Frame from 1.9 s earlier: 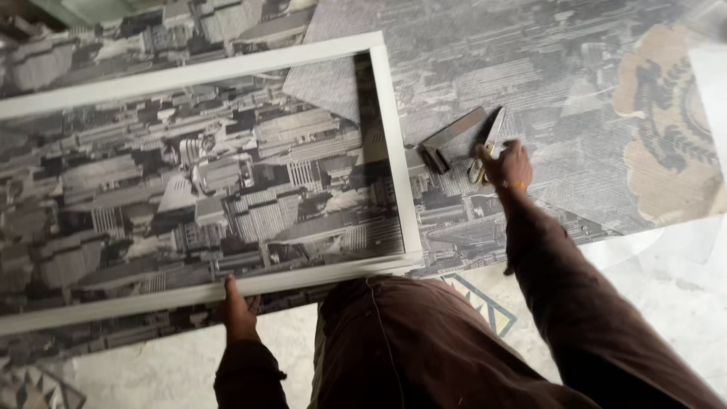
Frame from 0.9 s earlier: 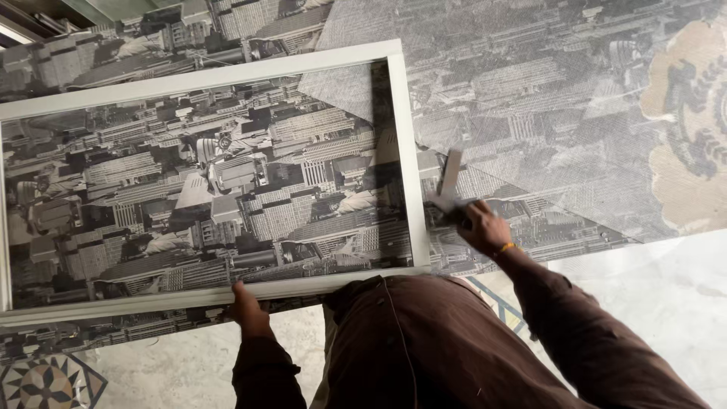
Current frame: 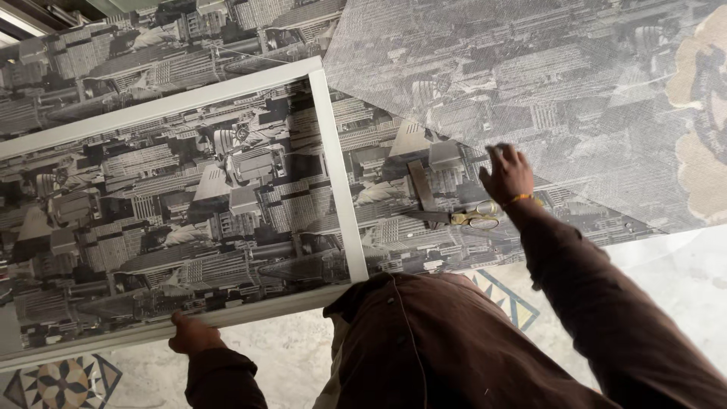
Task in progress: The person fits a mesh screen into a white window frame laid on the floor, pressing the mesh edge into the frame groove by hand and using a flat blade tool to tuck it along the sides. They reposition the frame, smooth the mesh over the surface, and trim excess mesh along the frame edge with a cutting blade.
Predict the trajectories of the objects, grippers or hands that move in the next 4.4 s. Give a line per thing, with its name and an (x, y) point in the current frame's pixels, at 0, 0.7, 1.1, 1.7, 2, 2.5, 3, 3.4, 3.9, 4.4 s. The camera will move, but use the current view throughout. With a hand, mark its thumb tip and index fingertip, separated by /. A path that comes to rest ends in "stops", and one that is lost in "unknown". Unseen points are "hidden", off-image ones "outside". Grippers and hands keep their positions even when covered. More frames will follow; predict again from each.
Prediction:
white window frame: (153, 216) (144, 219) (144, 217) (204, 148) (251, 137) (286, 127) (286, 127) (286, 127) (286, 127) (267, 136)
grey mesh screen sheet: (545, 102) (510, 84) (497, 67) (551, 72) (596, 101) (603, 113) (677, 114) outside (725, 71) outside
brass-handled scissors: (460, 218) (460, 218) (460, 218) (460, 218) (460, 218) (460, 218) (460, 214) (501, 225) (559, 189) (627, 146)
left hand: (170, 310)/(171, 330) (162, 313)/(159, 336) (169, 308)/(165, 331) (244, 233)/(227, 255) (308, 212)/(282, 247) (381, 223)/(372, 227) (438, 223)/(448, 209) (495, 237)/(508, 220) (613, 184)/(633, 159) (431, 211)/(411, 178)
right hand: (480, 167)/(485, 147) (465, 148)/(454, 127) (486, 126)/(478, 118) (514, 127)/(503, 121) (525, 153)/(516, 139) (528, 165)/(518, 154) (560, 170)/(549, 159) (679, 155)/(669, 148) outside outside

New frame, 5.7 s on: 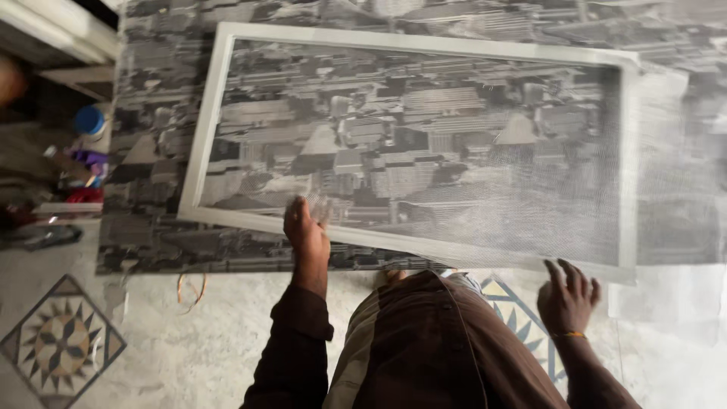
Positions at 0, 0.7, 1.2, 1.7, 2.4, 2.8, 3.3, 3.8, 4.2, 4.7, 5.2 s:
grey mesh screen sheet: (443, 153) (382, 142) (379, 132) (386, 127) (403, 134) (416, 135) (415, 134) (411, 135) stops
left hand: (302, 199)/(300, 192) (271, 211)/(278, 209) (311, 190)/(315, 187) (447, 219)/(448, 219) (539, 242)/(553, 230) (555, 235)/(559, 236) (552, 236)/(557, 237) (548, 243)/(549, 245) (546, 241)/(547, 242) (544, 241)/(538, 236) (537, 232)/(537, 234)
right hand: (550, 284)/(547, 261) (448, 233)/(444, 222) (533, 253)/(550, 232) (559, 231)/(554, 228) (555, 240)/(557, 242) (569, 251)/(574, 239) (569, 244)/(577, 241) (565, 251)/(568, 248) (561, 245)/(561, 243) (552, 244)/(558, 245) (553, 245)/(557, 245)

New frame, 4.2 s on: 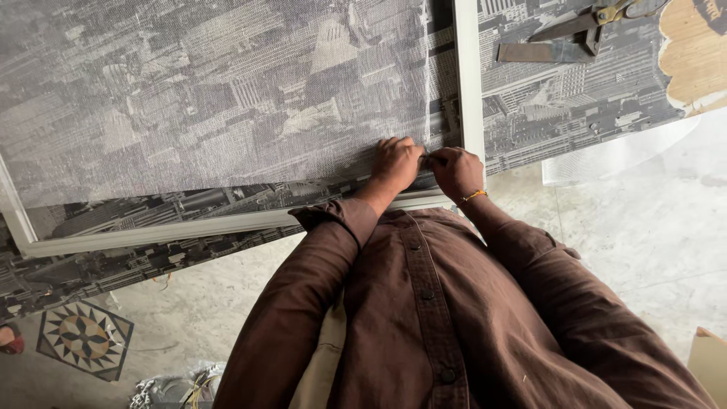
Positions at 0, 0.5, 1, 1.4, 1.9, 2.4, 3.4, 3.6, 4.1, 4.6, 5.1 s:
left hand: (417, 157)/(419, 157) (418, 155)/(412, 152) (405, 149)/(407, 152) (399, 156)/(396, 152) (380, 161)/(375, 154) (365, 158)/(359, 152) (340, 163)/(337, 153) (332, 165)/(332, 154) (319, 167)/(315, 158) (296, 168)/(298, 161) (283, 165)/(282, 155)

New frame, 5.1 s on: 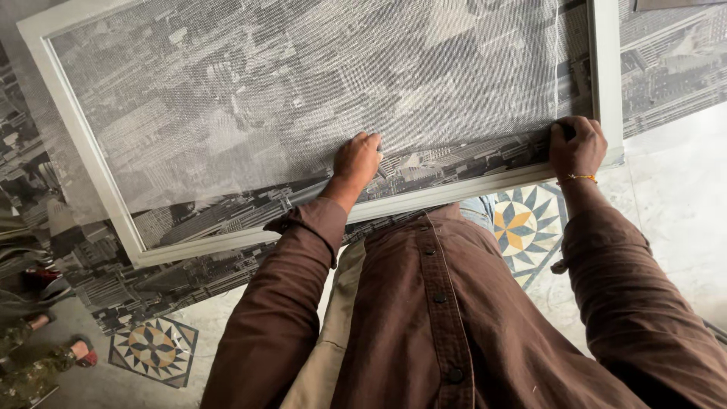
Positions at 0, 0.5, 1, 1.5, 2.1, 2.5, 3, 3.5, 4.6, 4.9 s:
grey mesh screen sheet: (295, 74) (298, 78) (302, 79) (303, 77) (364, 73) (436, 63) (436, 64) (437, 61) (436, 69) (437, 68)
left hand: (377, 153)/(376, 143) (361, 155)/(355, 148) (338, 157)/(341, 153) (326, 163)/(321, 158) (370, 164)/(370, 162) (451, 148)/(453, 143) (447, 150)/(450, 145) (444, 145)/(440, 141) (406, 155)/(401, 147) (394, 157)/(390, 149)
right hand: (556, 124)/(559, 123) (558, 122)/(563, 120) (559, 124)/(561, 120) (559, 121)/(561, 121) (669, 54)/(687, 45) (616, 101)/(614, 79) (468, 148)/(471, 138) (464, 143)/(471, 135) stops

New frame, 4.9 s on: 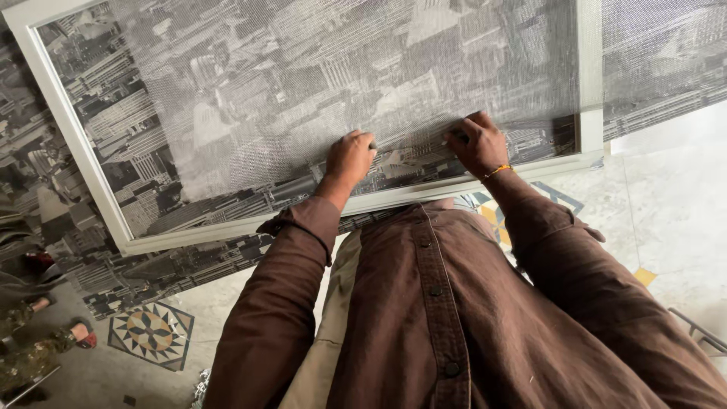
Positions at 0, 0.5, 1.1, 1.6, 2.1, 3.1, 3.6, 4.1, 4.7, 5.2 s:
grey mesh screen sheet: (420, 62) (411, 66) (407, 70) (412, 59) (413, 63) (381, 95) (367, 95) (364, 93) (358, 93) (355, 90)
left hand: (377, 151)/(374, 143) (358, 150)/(357, 145) (343, 154)/(337, 146) (320, 155)/(318, 148) (307, 160)/(302, 154) (296, 163)/(297, 155) (287, 165)/(286, 153) (271, 163)/(273, 152) (254, 170)/(251, 160) (239, 170)/(235, 162)
right hand: (446, 138)/(456, 131) (447, 134)/(457, 128) (447, 131)/(459, 125) (450, 131)/(462, 126) (449, 131)/(459, 126) (327, 179)/(323, 162) (316, 162)/(325, 154) stops

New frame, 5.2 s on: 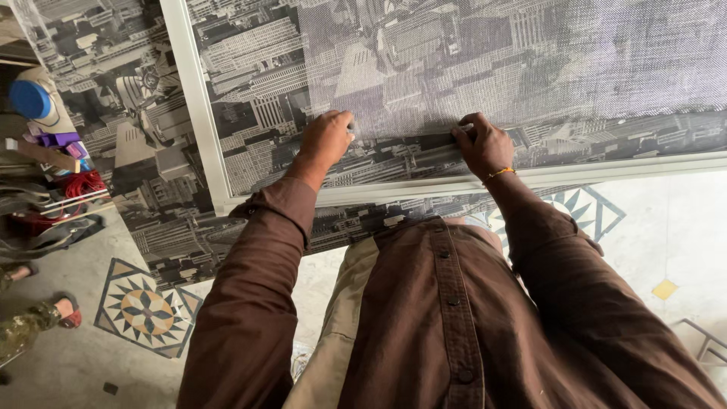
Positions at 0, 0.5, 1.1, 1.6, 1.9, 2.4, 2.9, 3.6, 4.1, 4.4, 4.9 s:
grey mesh screen sheet: (528, 59) (528, 55) (525, 51) (558, 49) (544, 61) (436, 63) (415, 52) (441, 32) (459, 74) (462, 68) (472, 52)
left hand: (352, 135)/(350, 126) (336, 135)/(336, 126) (323, 131)/(316, 116) (317, 118)/(318, 103) (401, 142)/(400, 121) (267, 174)/(262, 162) (367, 173)/(362, 147) (446, 164)/(435, 142) (570, 185)/(563, 137) (582, 180)/(584, 145) (587, 178)/(589, 144)
right hand: (455, 130)/(464, 124) (454, 129)/(464, 123) (453, 127)/(463, 121) (453, 138)/(462, 115) (467, 167)/(478, 143) (551, 164)/(599, 148) (537, 182)/(574, 162) (710, 92)/outside (711, 112)/(721, 110) (714, 121)/(722, 121) (720, 118)/outside

